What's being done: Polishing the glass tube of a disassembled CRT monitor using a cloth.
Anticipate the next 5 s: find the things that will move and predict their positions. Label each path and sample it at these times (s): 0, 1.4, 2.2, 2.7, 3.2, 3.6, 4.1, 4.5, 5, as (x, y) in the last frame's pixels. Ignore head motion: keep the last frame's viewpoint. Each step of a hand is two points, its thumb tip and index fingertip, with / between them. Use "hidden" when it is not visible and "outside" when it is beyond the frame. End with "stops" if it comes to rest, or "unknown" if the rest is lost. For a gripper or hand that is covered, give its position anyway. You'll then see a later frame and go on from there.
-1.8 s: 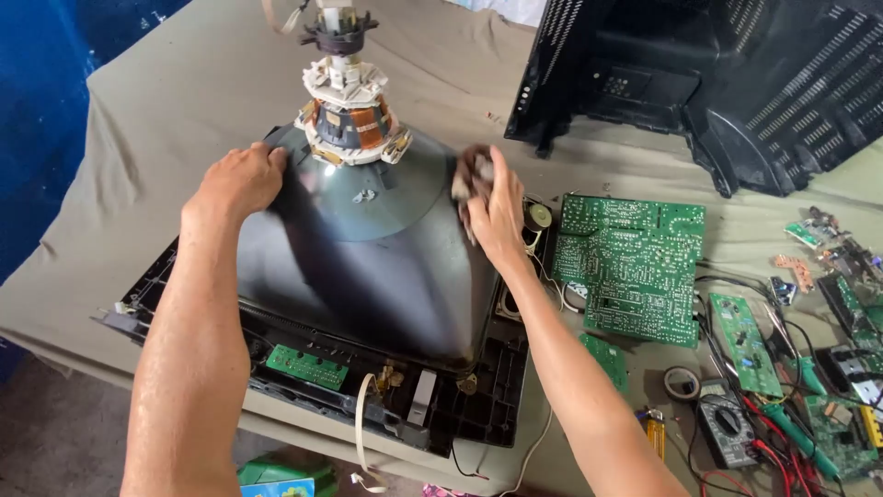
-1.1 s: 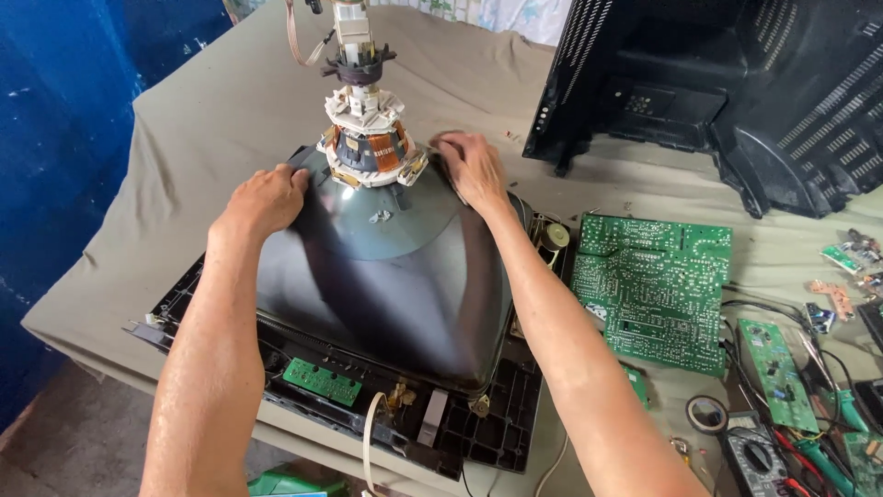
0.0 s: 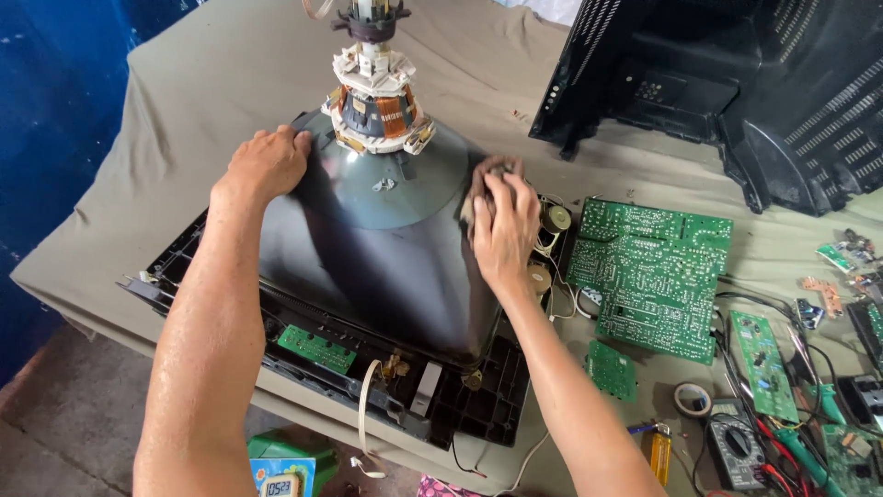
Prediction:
brown polishing cloth: (488, 184) (374, 198) (346, 203) (303, 244) (339, 206) (256, 232) (371, 212) (424, 229) (464, 135)
left hand: (304, 132)/(289, 142) (302, 138)/(291, 137) (282, 127)/(281, 142) (276, 122)/(272, 162) (273, 116)/(259, 171) (261, 133)/(241, 164) (264, 149)/(258, 166) (268, 145)/(258, 169) (271, 144)/(259, 163)
right hand: (480, 201)/(486, 183) (353, 242)/(348, 209) (329, 250)/(320, 220) (297, 288)/(291, 282) (330, 235)/(321, 235) (245, 280)/(218, 251) (359, 262)/(360, 238) (412, 266)/(414, 238) (462, 133)/(461, 125)

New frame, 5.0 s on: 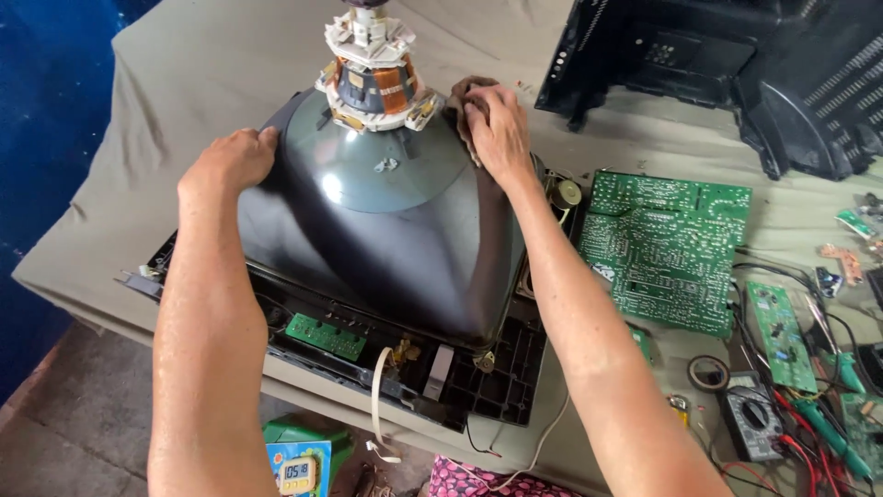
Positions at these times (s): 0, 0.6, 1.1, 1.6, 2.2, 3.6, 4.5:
brown polishing cloth: (472, 108) (458, 226) (405, 267) (520, 181) (473, 167) (460, 155) (512, 177)
right hand: (470, 106)/(467, 97) (433, 268)/(442, 234) (413, 303)/(388, 296) (522, 196)/(524, 175) (462, 192)/(470, 164) (452, 180)/(456, 148) (507, 195)/(513, 172)

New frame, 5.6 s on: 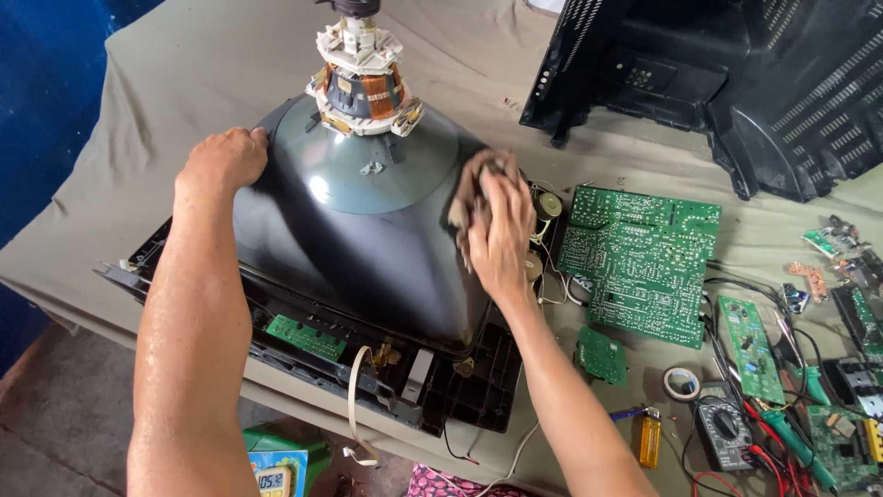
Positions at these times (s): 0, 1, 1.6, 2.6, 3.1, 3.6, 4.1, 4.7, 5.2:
brown polishing cloth: (479, 188) (333, 171) (437, 253) (355, 240) (459, 166) (471, 208) (345, 188) (318, 229) (469, 181)
right hand: (481, 214)/(484, 173) (317, 215)/(309, 202) (416, 297)/(416, 271) (346, 293)/(342, 281) (464, 186)/(455, 171) (466, 235)/(467, 214) (330, 240)/(320, 215) (310, 280)/(307, 273) (469, 202)/(465, 184)

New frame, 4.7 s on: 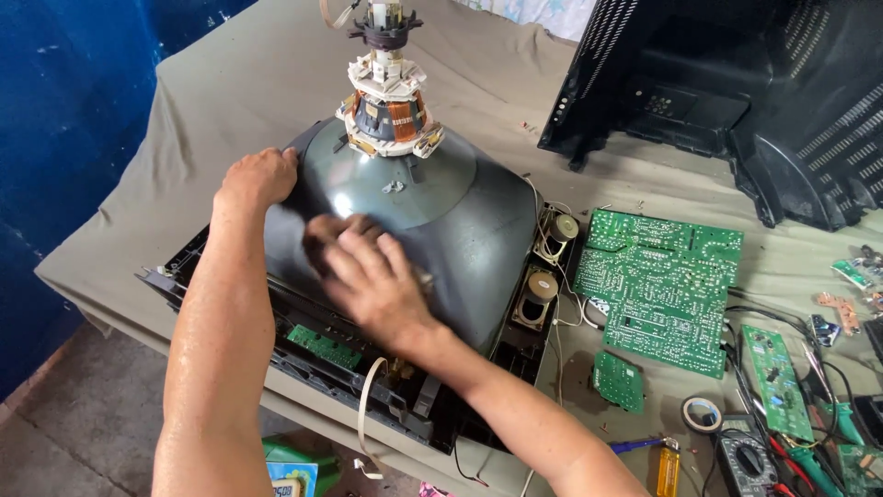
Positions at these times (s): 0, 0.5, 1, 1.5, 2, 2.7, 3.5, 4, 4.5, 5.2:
brown polishing cloth: (342, 240) (486, 199) (464, 199) (479, 140) (501, 220) (366, 197) (326, 225) (313, 176) (355, 225) (458, 137)
left hand: (291, 149)/(274, 167) (290, 151)/(274, 169) (292, 154)/(277, 168) (289, 150)/(274, 168) (292, 149)/(275, 168) (295, 153)/(277, 166) (286, 145)/(270, 167) (272, 131)/(257, 167) (285, 154)/(268, 173) (291, 152)/(269, 173)
right hand: (332, 289)/(330, 282) (486, 219)/(482, 202) (457, 224)/(459, 203) (480, 148)/(479, 139) (502, 243)/(500, 224) (355, 238)/(349, 219) (307, 267)/(306, 263) (272, 219)/(276, 209) (347, 271)/(325, 251) (442, 129)/(448, 121)

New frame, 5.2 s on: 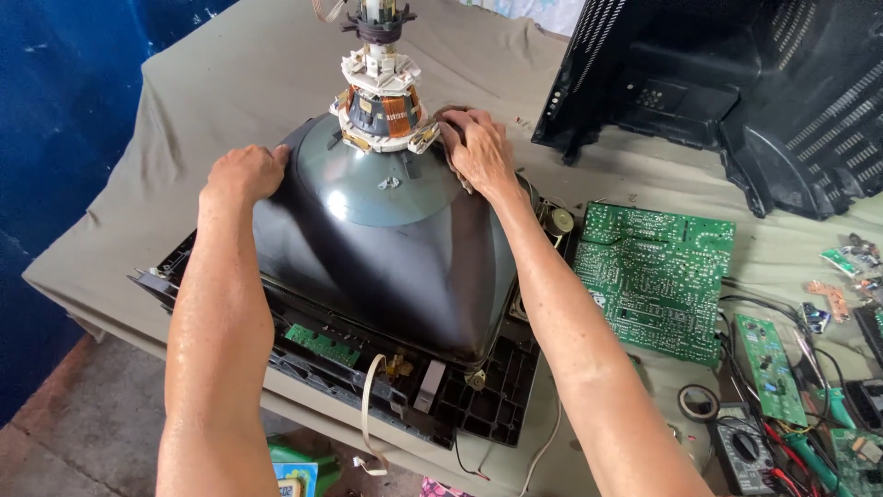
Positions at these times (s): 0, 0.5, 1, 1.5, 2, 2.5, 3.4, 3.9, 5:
brown polishing cloth: (453, 133) (492, 201) (452, 155) (494, 148) (500, 237) (455, 160) (450, 162) (482, 157) (341, 164)
right hand: (437, 124)/(442, 116) (482, 220)/(486, 197) (440, 180)/(442, 154) (495, 149)/(490, 140) (494, 262)/(494, 238) (452, 187)/(453, 153) (448, 188)/(445, 157) (483, 166)/(483, 148) (295, 191)/(295, 190)

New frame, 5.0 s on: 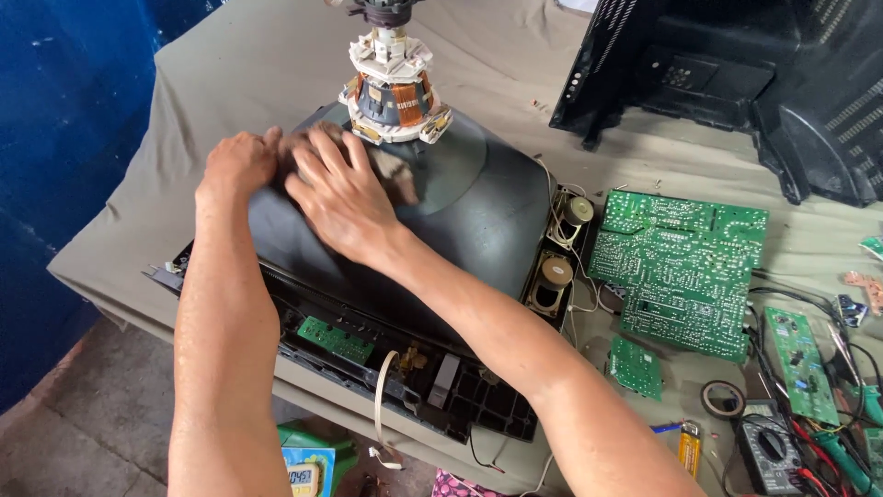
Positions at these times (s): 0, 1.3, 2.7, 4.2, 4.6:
brown polishing cloth: (348, 157) (499, 143) (468, 107) (508, 190) (489, 267)
left hand: (276, 134)/(263, 158) (290, 139)/(270, 159) stops
right hand: (302, 186)/(301, 185) (496, 157)/(496, 138) (470, 111)/(466, 98) (505, 209)/(508, 186) (472, 299)/(481, 268)

